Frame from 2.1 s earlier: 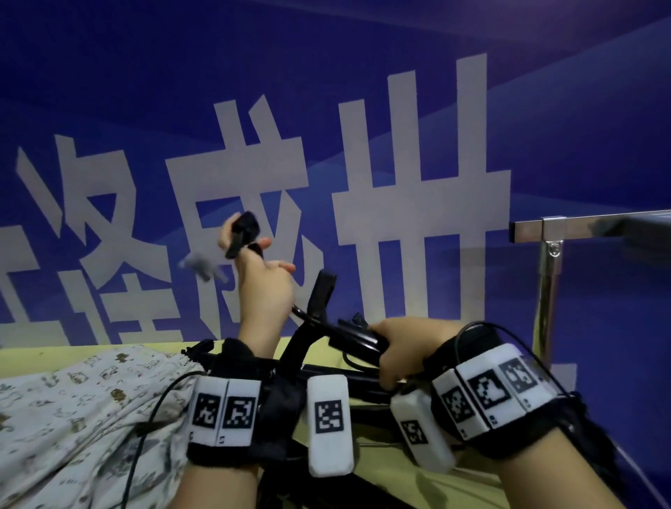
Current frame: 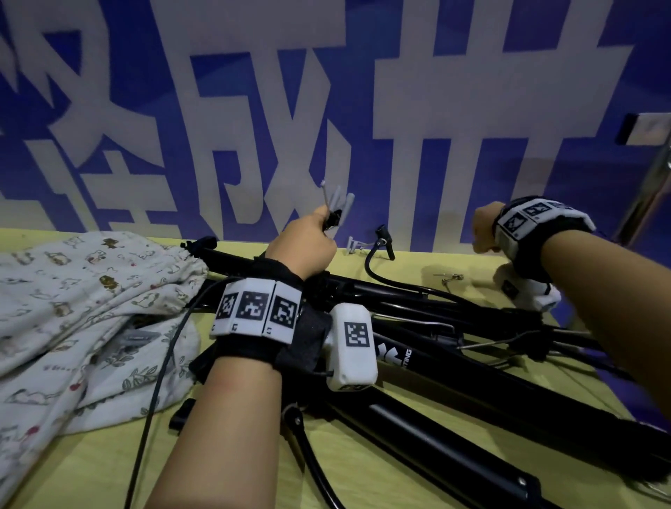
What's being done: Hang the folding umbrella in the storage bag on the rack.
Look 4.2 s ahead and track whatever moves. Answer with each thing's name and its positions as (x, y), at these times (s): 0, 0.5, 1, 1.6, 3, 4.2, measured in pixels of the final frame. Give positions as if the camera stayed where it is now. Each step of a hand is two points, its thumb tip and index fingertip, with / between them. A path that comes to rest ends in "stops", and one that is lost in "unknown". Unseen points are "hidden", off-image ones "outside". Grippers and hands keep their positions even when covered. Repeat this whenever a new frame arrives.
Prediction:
black hand pump with hose (the folding umbrella): (461, 380) (463, 389) (427, 386) (426, 378) (469, 377) (460, 371)
small metal safety pin: hidden hidden (325, 241) (332, 263) (297, 249) (285, 245)
left hand: (321, 237)/(333, 201) (305, 215)/(298, 230) (276, 215)/(277, 242) (268, 223)/(280, 231) (283, 263)/(287, 261) (282, 246)/(278, 238)
right hand: (475, 243)/(483, 245) (357, 207)/(356, 213) (331, 234)/(324, 233) (332, 240)/(320, 243) (314, 217)/(292, 234) (291, 237)/(278, 225)

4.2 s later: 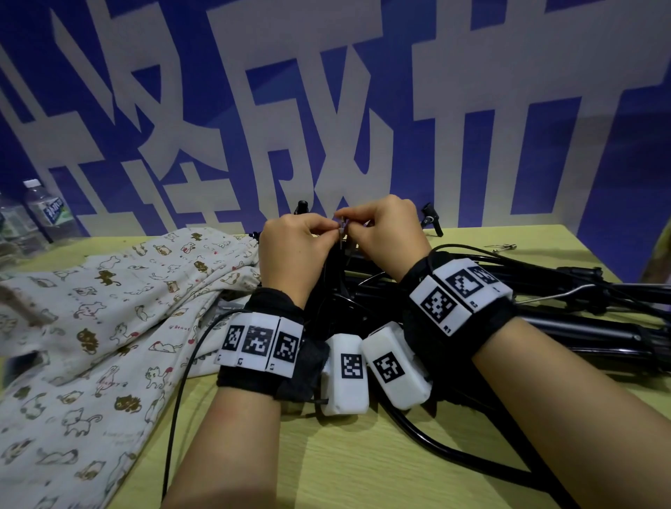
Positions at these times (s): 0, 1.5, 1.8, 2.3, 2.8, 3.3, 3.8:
black hand pump with hose (the folding umbrella): (514, 325) (483, 316) (485, 316) (495, 319) (500, 321) (497, 322) (490, 319)
white cat-print drawstring bag: (136, 275) (136, 275) (136, 275) (136, 275) (136, 275) (136, 275) (145, 289)
left hand: (340, 224)/(336, 218) (297, 227)/(311, 236) (304, 235)/(318, 238) (345, 234)/(352, 199) (369, 251)/(393, 246) (385, 266)/(396, 262) (248, 289)/(240, 292)
right hand: (347, 215)/(335, 207) (436, 327)/(428, 313) (440, 328)/(428, 312) (446, 335)/(423, 314) (446, 337)/(414, 257) (449, 334)/(405, 278) (451, 330)/(410, 265)

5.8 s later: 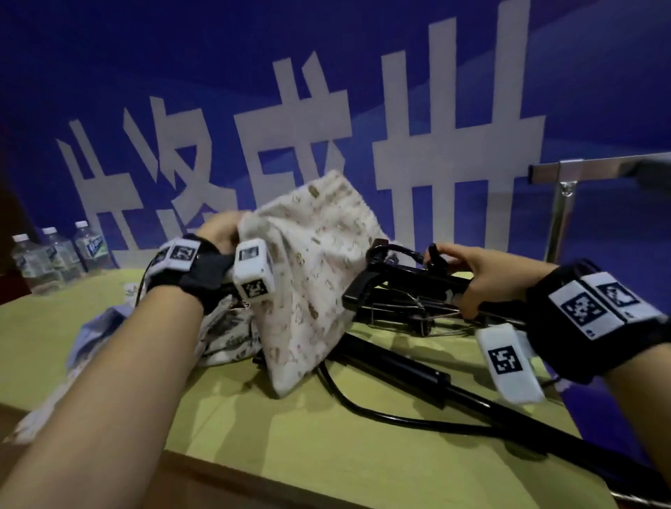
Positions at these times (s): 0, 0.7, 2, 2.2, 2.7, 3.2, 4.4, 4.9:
black hand pump with hose (the folding umbrella): (472, 294) (499, 299) (526, 324) (513, 329) (499, 334) (503, 284) (581, 269) (596, 266)
white cat-print drawstring bag: (309, 273) (298, 374) (275, 378) (268, 382) (266, 384) (332, 380) (397, 321) (412, 319)
left hand: (258, 220)/(267, 229) (391, 300)/(370, 283) (380, 350)/(353, 350) (364, 351)/(348, 349) (357, 351)/(345, 363) (352, 277)/(350, 292) (428, 288)/(442, 208) (414, 242)/(420, 242)
right hand: (462, 311)/(419, 259) (498, 318)/(455, 265) (524, 344)/(467, 286) (516, 350)/(456, 292) (501, 358)/(439, 299) (495, 301)/(439, 246) (475, 266)/(415, 214) (485, 268)/(420, 221)

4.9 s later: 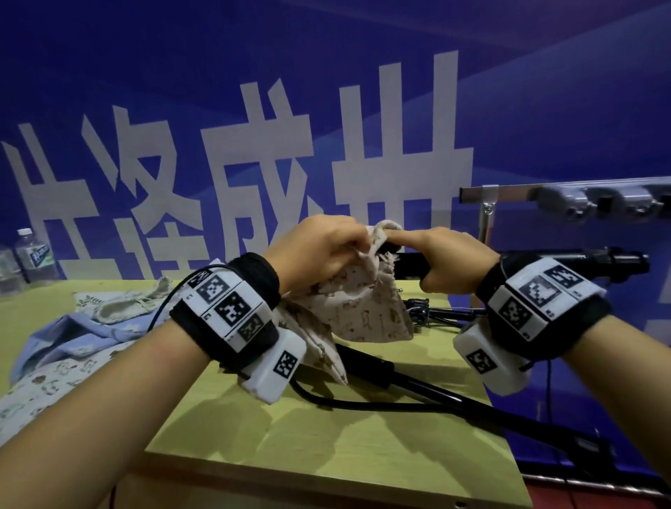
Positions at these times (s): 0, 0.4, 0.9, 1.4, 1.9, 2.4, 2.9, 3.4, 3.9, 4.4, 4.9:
black hand pump with hose (the folding umbrella): (493, 265) (489, 270) (477, 262) (471, 203) (624, 200) (572, 265) (612, 272) outside outside outside outside
white cat-print drawstring bag: (346, 299) (335, 290) (293, 248) (290, 175) (405, 148) (405, 208) (434, 230) (595, 305) outside (656, 395) (626, 433)
left hand: (359, 247)/(363, 247) (380, 278)/(398, 221) (372, 246)/(361, 253) (405, 213)/(389, 191) (512, 190)/(521, 181) (514, 233)/(509, 231) (549, 261)/(537, 249) outside outside (656, 343)/(649, 322) (622, 362)/(631, 376)
right hand: (416, 269)/(365, 230) (389, 275)/(381, 260) (383, 279)/(379, 215) (517, 225)/(517, 202) outside (642, 297)/(639, 282) outside outside outside outside outside

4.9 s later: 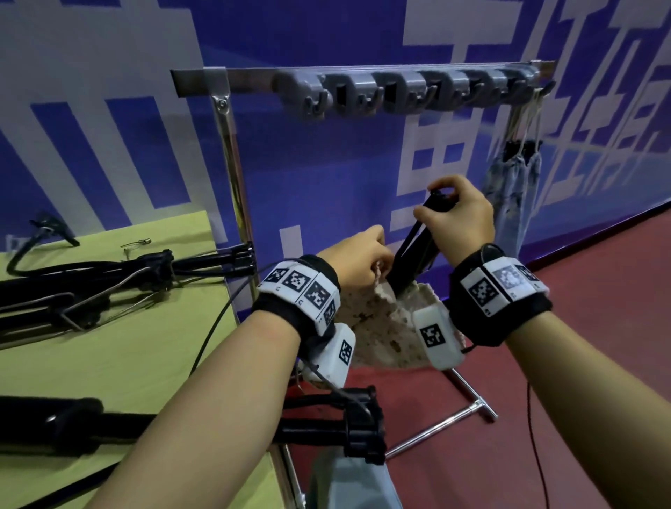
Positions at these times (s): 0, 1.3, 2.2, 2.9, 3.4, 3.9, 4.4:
black hand pump with hose (the folding umbrella): (411, 257) (376, 249) (359, 245) (364, 278) (343, 278) (361, 265) (333, 244)
white cat-print drawstring bag: (380, 327) (386, 314) (378, 301) (384, 301) (380, 319) (381, 309) (365, 308)
left hand: (372, 263)/(379, 274) (397, 260)/(388, 251) (358, 260)/(359, 242) (353, 279)/(355, 251) (315, 270)/(314, 264) (320, 248)/(321, 251) (299, 242)/(307, 238)
right hand: (414, 204)/(424, 187) (395, 200)/(400, 197) (409, 259)/(398, 268) (427, 234)/(422, 248) (454, 241)/(451, 244) (451, 237)/(445, 254) (430, 225)/(422, 231)

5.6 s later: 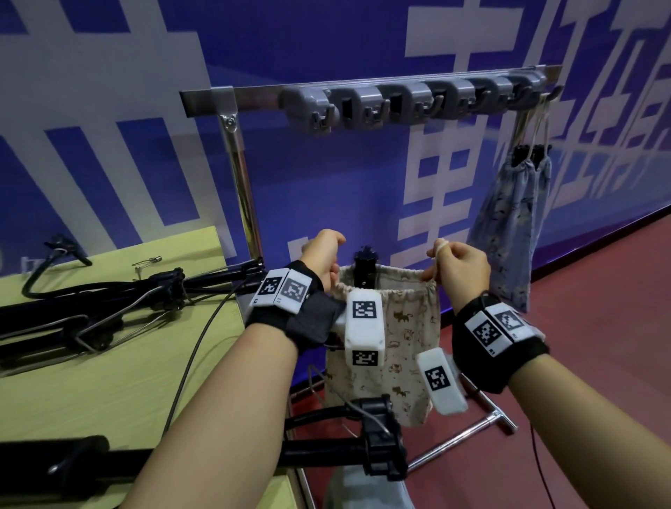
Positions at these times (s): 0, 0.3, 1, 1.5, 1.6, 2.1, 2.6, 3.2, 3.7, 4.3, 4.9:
black hand pump with hose (the folding umbrella): (365, 271) (379, 291) (383, 286) (373, 290) (372, 290) (372, 286) (367, 285) (362, 284) (369, 280) (363, 291) (376, 284)
white cat-print drawstring bag: (388, 341) (362, 373) (365, 370) (348, 375) (346, 375) (340, 368) (333, 368) (385, 351) (398, 337) (402, 349) (393, 375)
left hand: (339, 244)/(339, 244) (355, 249)/(358, 253) (359, 240)/(362, 244) (362, 241)/(365, 243) (360, 243)/(363, 244) (344, 234)/(346, 236) (341, 234)/(343, 238) (339, 244)/(339, 245) (352, 240)/(354, 239) (381, 279)/(368, 249) (361, 241)/(358, 238)
right hand: (441, 242)/(427, 256) (442, 246)/(432, 238) (387, 302)/(403, 292) (388, 293)/(374, 273) (387, 293)/(376, 282) (396, 306)/(388, 286) (378, 305)/(389, 294) (421, 266)/(408, 255) (414, 245)/(414, 251) (378, 252)/(368, 234) (384, 288)/(372, 272)

